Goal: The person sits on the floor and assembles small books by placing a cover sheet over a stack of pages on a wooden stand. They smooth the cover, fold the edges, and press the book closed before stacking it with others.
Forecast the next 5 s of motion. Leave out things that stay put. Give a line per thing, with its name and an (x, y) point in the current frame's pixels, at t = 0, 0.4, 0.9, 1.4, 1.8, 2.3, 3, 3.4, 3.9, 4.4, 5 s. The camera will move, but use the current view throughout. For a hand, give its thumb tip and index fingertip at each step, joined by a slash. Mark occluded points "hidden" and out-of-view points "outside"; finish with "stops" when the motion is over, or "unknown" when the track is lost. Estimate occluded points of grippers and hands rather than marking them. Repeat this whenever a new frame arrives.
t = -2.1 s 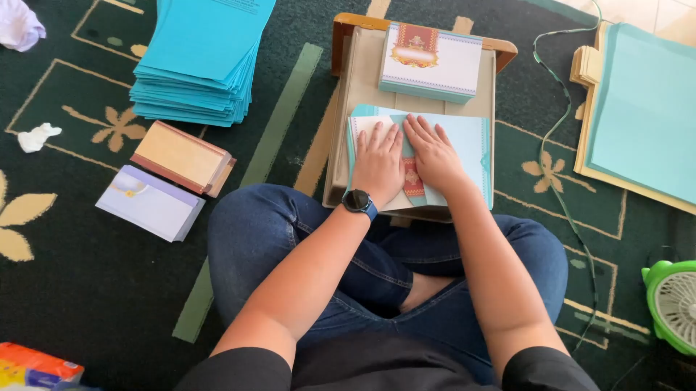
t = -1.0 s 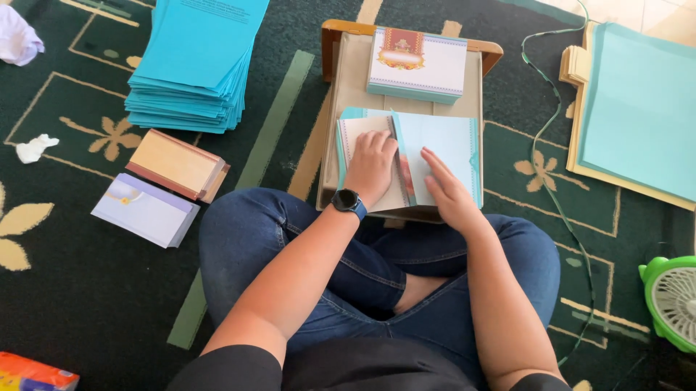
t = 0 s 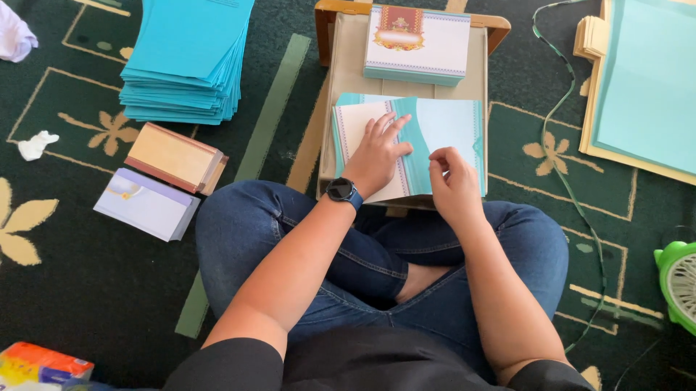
left hand: (393, 149)/(407, 154) (395, 145)/(403, 154) (375, 138)/(394, 126) (382, 142)/(402, 127) (381, 144)/(406, 135) (381, 133)/(389, 142) (389, 139)/(384, 115) (376, 135)/(365, 108) (373, 134)/(363, 106) (377, 138)/(359, 110) (381, 192)/(376, 155)
right hand: (432, 163)/(430, 158) (437, 167)/(439, 155) (410, 177)/(415, 154) (423, 172)/(416, 155) (424, 165)/(400, 160) (452, 156)/(445, 147) (401, 159)/(391, 134) (410, 179)/(396, 151) (387, 147)/(386, 118) (381, 132)/(379, 104) (428, 154)/(426, 136)

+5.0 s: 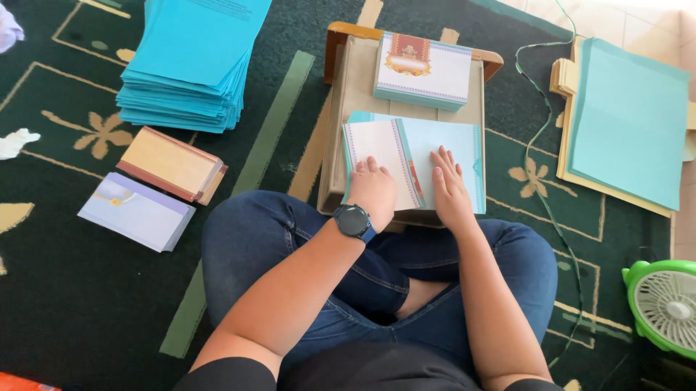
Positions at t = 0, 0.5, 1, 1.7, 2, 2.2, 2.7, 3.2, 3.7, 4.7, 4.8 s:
white and teal invitation card with red emblem: (383, 164) (462, 156) (454, 65) (428, 67) stops
white and teal invitation card with red emblem: (418, 164) (418, 164) (418, 164) (418, 164) (416, 159) (417, 153) (391, 156) (390, 149) (383, 160) (393, 160) (393, 159)
left hand: (386, 204)/(381, 168) (422, 163)/(428, 160) (396, 140)/(388, 117) (433, 193)/(431, 159) (431, 190)/(429, 160) (428, 172)/(428, 163) (410, 151)/(413, 115) (417, 164)/(419, 140) (417, 167)/(418, 144) (405, 158)/(405, 133) (405, 159)/(406, 134)
right hand: (435, 169)/(431, 153) (464, 166)/(476, 139) (490, 83)/(489, 78) (478, 173)/(496, 165) (467, 185)/(490, 175) (475, 179)/(467, 162) (430, 192)/(419, 180) (435, 187)/(425, 180) (427, 159)/(420, 133) (423, 168)/(421, 141) (422, 177)/(421, 150)

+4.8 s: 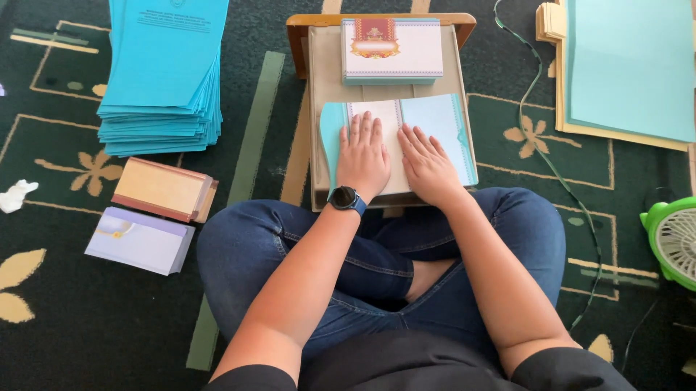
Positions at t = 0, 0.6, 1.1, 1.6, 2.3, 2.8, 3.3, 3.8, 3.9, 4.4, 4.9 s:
white and teal invitation card with red emblem: (372, 149) (372, 148) (373, 147) (371, 145) (372, 144) (367, 148) (361, 125) (374, 116) (375, 127) (363, 159) (368, 160)
left hand: (382, 147)/(379, 121) (380, 148)/(378, 121) (377, 148)/(379, 121) (374, 146)/(375, 117) (368, 149)/(372, 112) (393, 152)/(413, 115) (363, 112)/(359, 111) (332, 108)/(328, 106) (341, 121)/(327, 97) (368, 142)/(366, 113) (377, 149)/(375, 124)
right hand: (404, 161)/(399, 134) (392, 183)/(399, 146) (399, 166)/(399, 139) (397, 166)/(411, 148) (416, 152)/(403, 150) (410, 145)/(394, 152) (456, 122)/(426, 139) (405, 146)/(418, 121) (413, 153)/(431, 128) (402, 177)/(383, 162) (394, 142)/(374, 119)

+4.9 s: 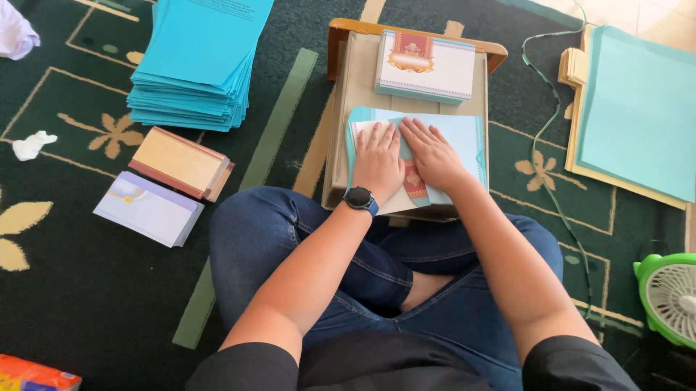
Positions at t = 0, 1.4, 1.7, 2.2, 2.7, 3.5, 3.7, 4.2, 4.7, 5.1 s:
white and teal invitation card with red emblem: (389, 165) (392, 162) (394, 161) (389, 163) (388, 162) (386, 164) (385, 164) (383, 161) (414, 152) (444, 89)
left hand: (399, 156)/(400, 132) (403, 157)/(421, 157) (403, 156)/(416, 163) (405, 159)/(418, 165) (402, 150)/(415, 139) (390, 149)/(387, 123) (393, 154)/(387, 127) (389, 192)/(389, 167) (413, 155)/(414, 157) (382, 122)/(375, 105)
right hand: (416, 152)/(400, 127) (447, 161)/(437, 151) (448, 163)/(436, 152) (461, 169)/(452, 166) (425, 177)/(415, 170) (406, 161)/(402, 134) (416, 191)/(410, 162) (399, 157)/(398, 129) (472, 166)/(474, 148) (483, 109)/(488, 98)

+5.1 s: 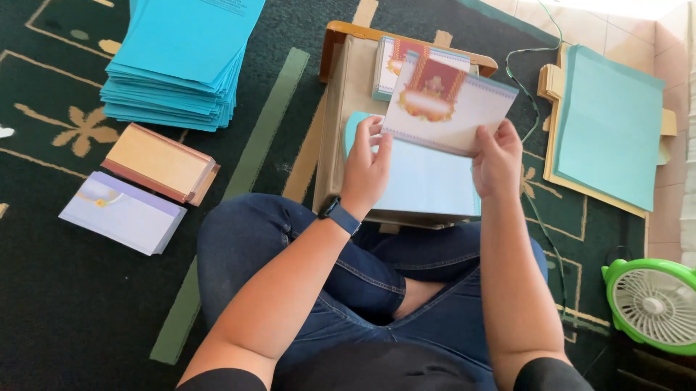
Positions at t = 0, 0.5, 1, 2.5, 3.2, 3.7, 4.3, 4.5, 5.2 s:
white and teal invitation card with red emblem: (449, 106) (424, 74) stops
white and teal invitation card with red emblem: (414, 165) (414, 165) (410, 167) (387, 166) (391, 166) (391, 165) (389, 166) (392, 165) (407, 141)
left hand: (388, 137)/(380, 119) (425, 191)/(426, 170) (429, 202)/(427, 168) (403, 169)/(402, 142) (395, 163)/(394, 137) (394, 163)/(392, 137) (389, 162)/(390, 136) (387, 163)/(407, 130) (386, 135)/(382, 131)
right hand: (482, 126)/(486, 116) (457, 83)/(480, 70) (459, 189)/(480, 182) (417, 170)/(413, 144) (410, 156)/(414, 130) (409, 148)/(415, 124) (427, 191)/(434, 171) (424, 192)/(423, 177) (436, 178)/(446, 161)

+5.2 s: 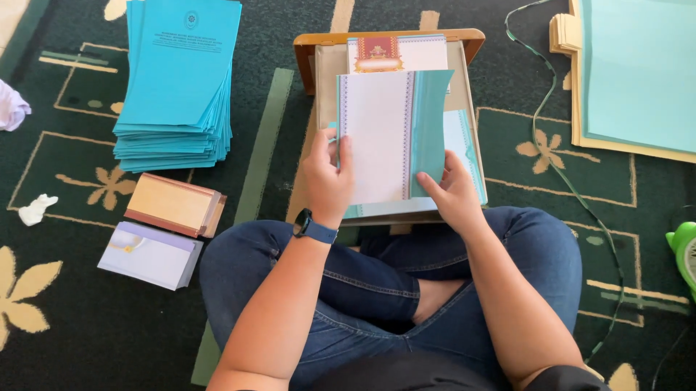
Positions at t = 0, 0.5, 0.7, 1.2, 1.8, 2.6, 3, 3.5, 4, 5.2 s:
white and teal invitation card with red emblem: (384, 138) (376, 167) (373, 168) (377, 169) (377, 170) (378, 169) (399, 168) (384, 163) (378, 158) (376, 166)
left hand: (347, 140)/(344, 137) (373, 159)/(379, 136) (377, 164)/(379, 139) (389, 171)/(388, 143) (388, 170)/(387, 143) (383, 165)/(387, 168) (394, 174)/(415, 165) (402, 176)/(417, 168) (398, 169)/(406, 174) (378, 165)/(369, 138)
right hand: (419, 172)/(429, 152) (418, 181)/(421, 161) (400, 193)/(403, 161) (409, 160)/(390, 134) (413, 184)/(397, 157) (429, 187)/(423, 160) (433, 175)/(428, 166) (440, 185)/(444, 160) (430, 178)/(432, 160) (397, 189)/(402, 159)

